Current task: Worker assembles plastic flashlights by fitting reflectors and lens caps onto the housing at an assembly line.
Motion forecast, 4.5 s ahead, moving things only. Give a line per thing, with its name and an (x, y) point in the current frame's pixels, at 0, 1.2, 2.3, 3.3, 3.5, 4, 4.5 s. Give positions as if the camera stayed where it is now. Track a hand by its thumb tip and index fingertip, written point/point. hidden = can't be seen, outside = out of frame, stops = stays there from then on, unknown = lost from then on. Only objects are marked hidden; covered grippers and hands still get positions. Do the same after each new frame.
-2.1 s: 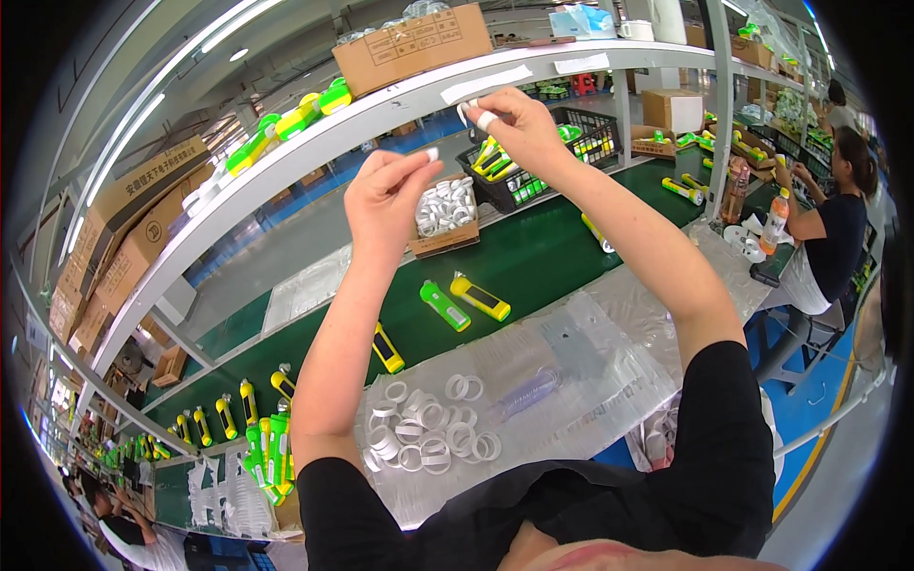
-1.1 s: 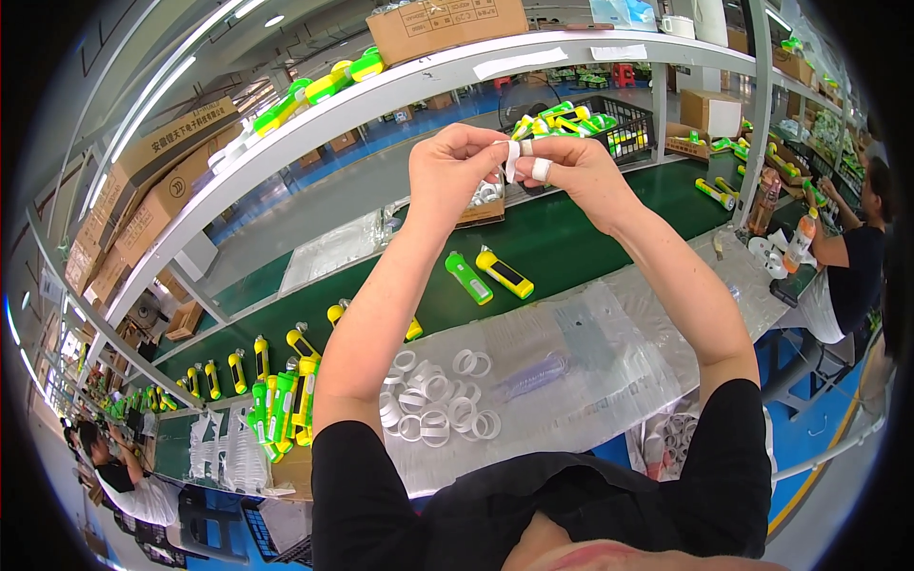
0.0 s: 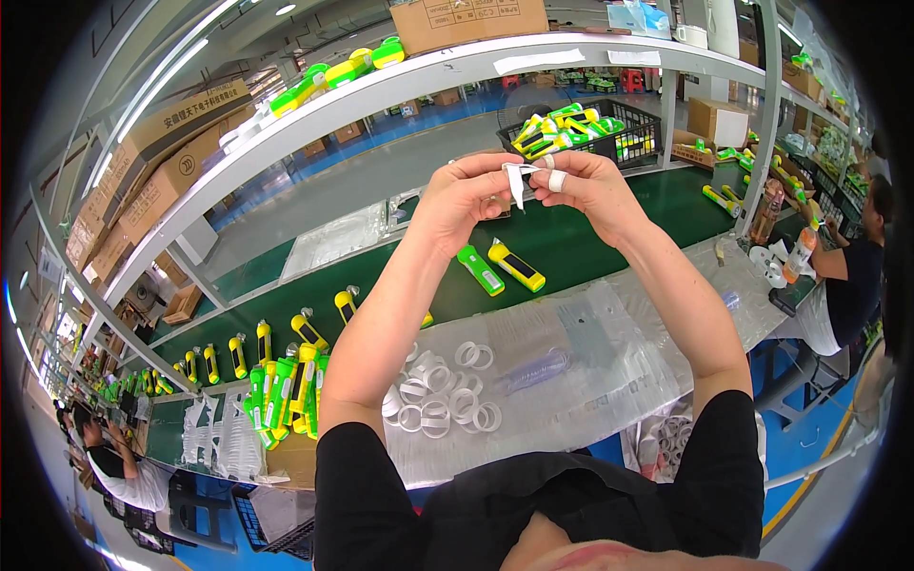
white tape strip: (516, 181) (457, 76) (467, 66) (459, 90) stops
green and yellow flashlight: (516, 267) (516, 267) (516, 267) (516, 267) (516, 267) (516, 267) (528, 200)
green and yellow flashlight: (480, 271) (480, 271) (480, 271) (480, 271) (480, 271) (480, 271) (504, 245)
left hand: (510, 168)/(515, 159) (446, 70)/(440, 59) (440, 66)/(430, 61) (428, 85)/(453, 63) (415, 110)/(425, 95) (462, 296)/(461, 288) (536, 272)/(527, 271)
right hand: (544, 171)/(534, 164) (481, 67)/(485, 57) (494, 69)/(497, 56) (545, 180)/(561, 175) (558, 243)/(567, 241) (561, 263)/(559, 237) (554, 265)/(564, 242)

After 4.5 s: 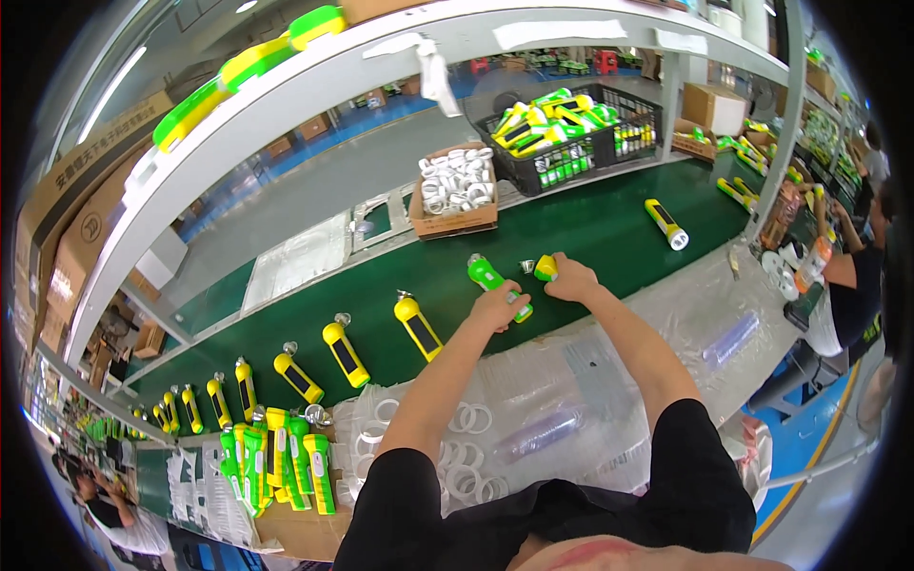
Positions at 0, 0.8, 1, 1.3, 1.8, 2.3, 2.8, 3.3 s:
green and yellow flashlight: (554, 271) (716, 487) (626, 541) (534, 538) (517, 541) (540, 533) (533, 538) (528, 567)
green and yellow flashlight: (497, 285) (609, 339) stops
clear round lens: hidden hidden hidden hidden hidden hidden (473, 441) (284, 383)
left hand: (530, 295)/(518, 292) (583, 312)/(595, 313) (558, 372)/(588, 383) (493, 465)/(512, 458) (520, 476)/(503, 438) (502, 453)/(495, 424) (488, 449)/(469, 421) (310, 384)/(254, 370)
right hand: (549, 284)/(559, 255) (652, 374)/(658, 344) (597, 437)/(615, 393) (528, 510)/(546, 464) (541, 489)/(528, 466) (561, 480)/(547, 459) (550, 483)/(537, 460) (543, 474)/(533, 456)

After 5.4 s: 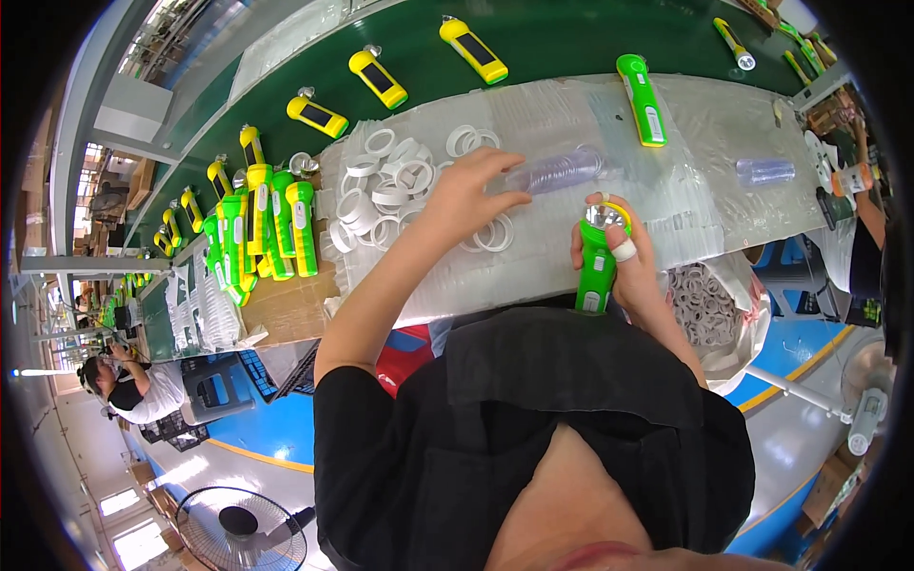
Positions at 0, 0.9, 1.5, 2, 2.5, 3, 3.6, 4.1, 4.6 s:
green and yellow flashlight: (600, 258) (560, 285) (561, 206) (560, 207) (573, 204) (585, 210) (589, 204) (591, 194) (584, 188)
clear round lens: (511, 180) (541, 179) (565, 178) (573, 174) (582, 169) (605, 180) (616, 173) (600, 169) (586, 165)
white plastic lens ring: hidden hidden (457, 132) (551, 158) (582, 167) (605, 182) (615, 175) (610, 157) (585, 168)
left hand: (526, 201)/(527, 161) (537, 253)/(557, 227) (475, 146)/(470, 106) (553, 200)/(554, 166) (574, 214)/(576, 167) (614, 220)/(602, 178) (620, 206)/(612, 169) (616, 199)/(600, 163) (599, 207)/(576, 165)
right hand: (610, 221)/(587, 198) (549, 252)/(529, 219) (552, 189)/(547, 155) (557, 181)/(546, 148) (590, 196)/(593, 149) (624, 205)/(607, 167) (607, 199)/(622, 166) (604, 172)/(638, 143) (560, 231)/(577, 182)

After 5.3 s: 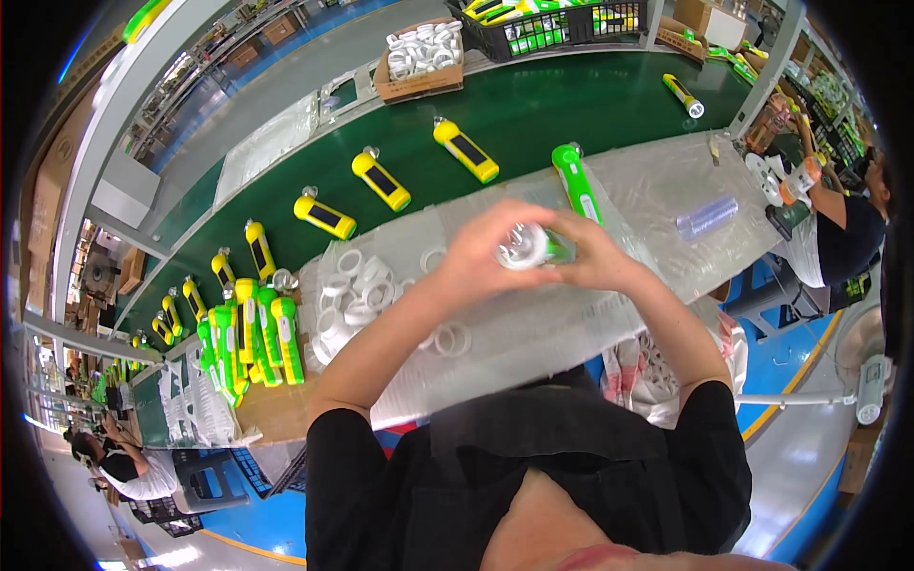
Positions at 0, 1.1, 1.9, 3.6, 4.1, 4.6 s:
green and yellow flashlight: (537, 247) (610, 113) stops
green and yellow flashlight: (577, 183) (581, 193) (623, 217) (617, 229) (617, 235) (625, 237)
green and yellow flashlight: (466, 150) (362, 159) hidden hidden hidden hidden
green and yellow flashlight: (381, 181) (400, 205) hidden hidden hidden hidden
black plastic crate: (550, 23) (550, 23) (550, 23) (552, 11) (563, 18) (577, 48)
bunch of three green and yellow flashlights: hidden hidden hidden outside (514, 9) (516, 22)
left hand: (547, 276)/(549, 212) (394, 186)/(353, 172) (341, 237)/(316, 226) (496, 40)/(483, 34) (554, 78)/(540, 76) (511, 117)/(500, 104)
right hand: (543, 267)/(532, 225) (580, 201)/(585, 187) (627, 221)/(634, 209) (609, 254)/(625, 245) (611, 255)/(626, 245) (630, 160)/(639, 154)

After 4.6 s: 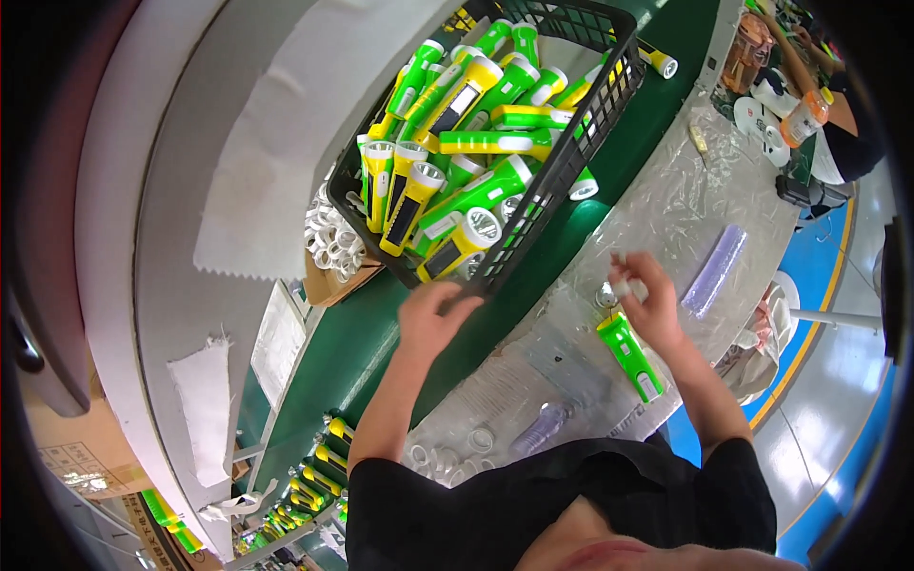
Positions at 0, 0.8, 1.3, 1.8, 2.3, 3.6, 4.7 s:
black plastic crate: (486, 147) (490, 153) (480, 155) (484, 152) (488, 161) (531, 206) (570, 287)
bunch of three green and yellow flashlights: (396, 190) (393, 191) (397, 205) (380, 208) (387, 326) (413, 342) hidden
left hand: (468, 290)/(449, 282) (414, 228)/(374, 183) (420, 240)/(390, 197) (397, 236)/(374, 204) (406, 336)/(371, 319) (380, 255)/(386, 262) (419, 343)/(432, 347)
right hand: (612, 280)/(621, 259) (563, 230)/(574, 207) (573, 128)/(581, 141) (535, 154)/(554, 164) (535, 147)/(561, 149) (601, 56)/(593, 67) (710, 112)/(703, 74)

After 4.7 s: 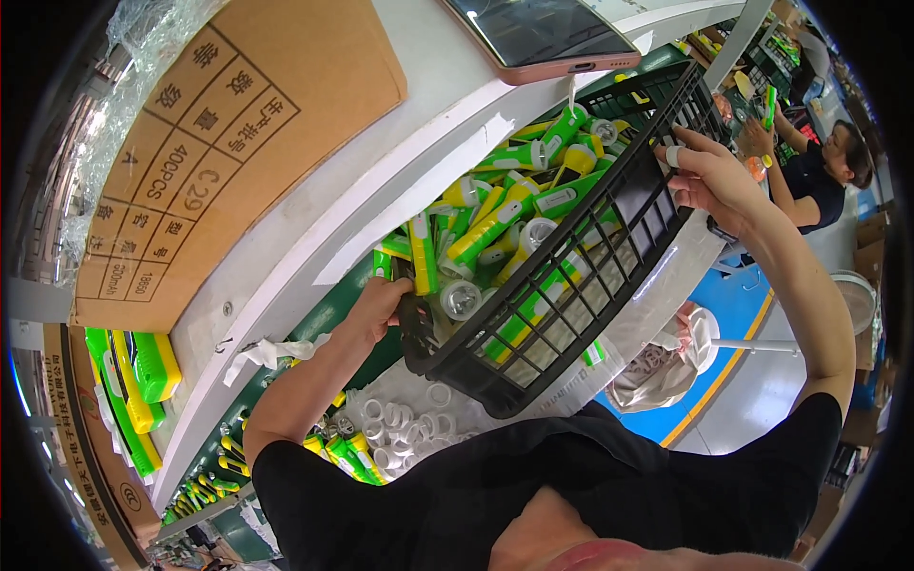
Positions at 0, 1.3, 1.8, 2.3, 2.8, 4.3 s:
black plastic crate: (557, 243) (557, 260) (526, 287) (520, 310) (523, 333) (550, 336)
left hand: (412, 282)/(419, 290) (419, 297)/(425, 306) (417, 319)/(423, 314) (405, 342)/(411, 349) (395, 335)/(396, 342) (388, 332)/(394, 337)
right hand: (671, 145)/(672, 127) (685, 114)/(672, 113) (657, 107)/(640, 111) (678, 101)/(654, 100) (708, 85)/(678, 86) (798, 193)/(762, 168)

